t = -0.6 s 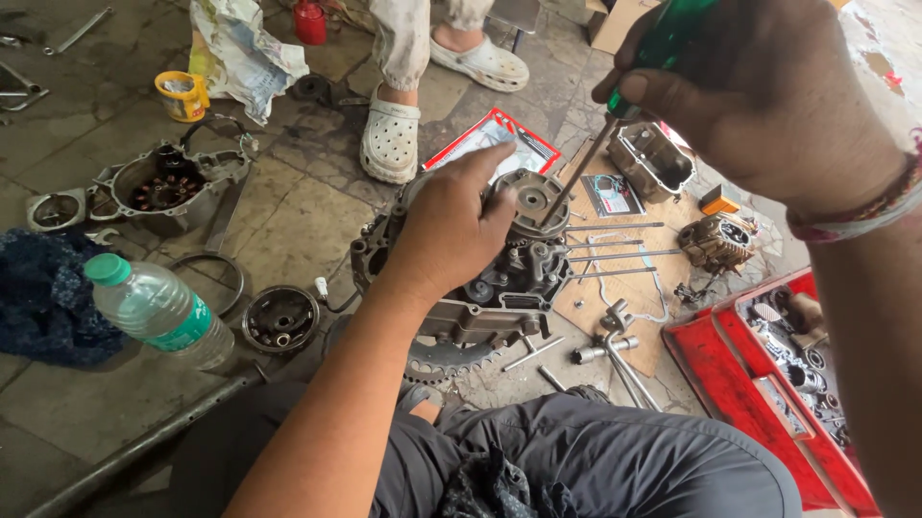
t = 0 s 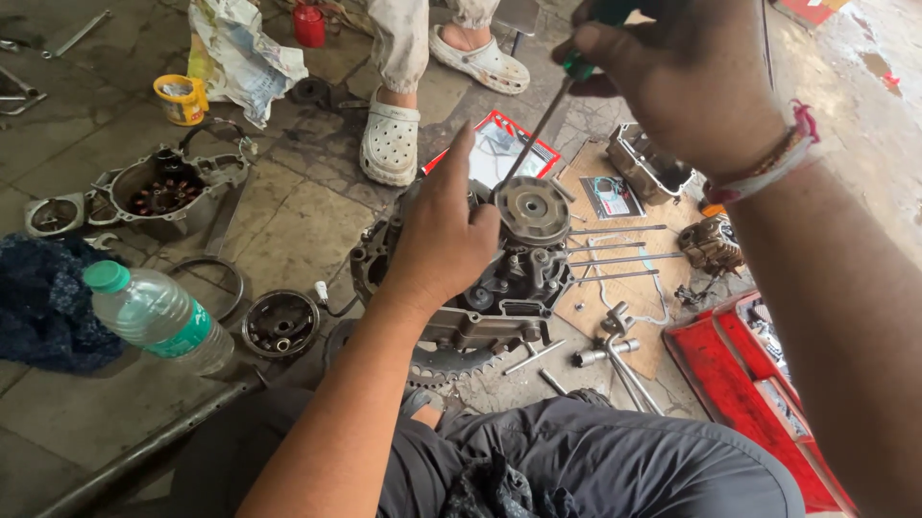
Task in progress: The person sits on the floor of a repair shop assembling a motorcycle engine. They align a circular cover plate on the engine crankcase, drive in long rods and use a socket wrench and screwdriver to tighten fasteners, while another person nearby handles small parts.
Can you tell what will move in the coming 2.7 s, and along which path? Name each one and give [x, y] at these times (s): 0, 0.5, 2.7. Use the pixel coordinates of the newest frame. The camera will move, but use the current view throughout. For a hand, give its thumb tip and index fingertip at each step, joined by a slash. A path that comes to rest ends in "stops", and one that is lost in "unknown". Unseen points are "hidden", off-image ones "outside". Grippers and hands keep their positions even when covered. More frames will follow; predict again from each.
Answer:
green-handled screwdriver: [573, 78] [599, 66] hidden
left hand: [486, 210]/[471, 129] [493, 215]/[476, 127] [541, 250]/[509, 161]
right hand: [587, 34]/outside [610, 28]/outside unknown

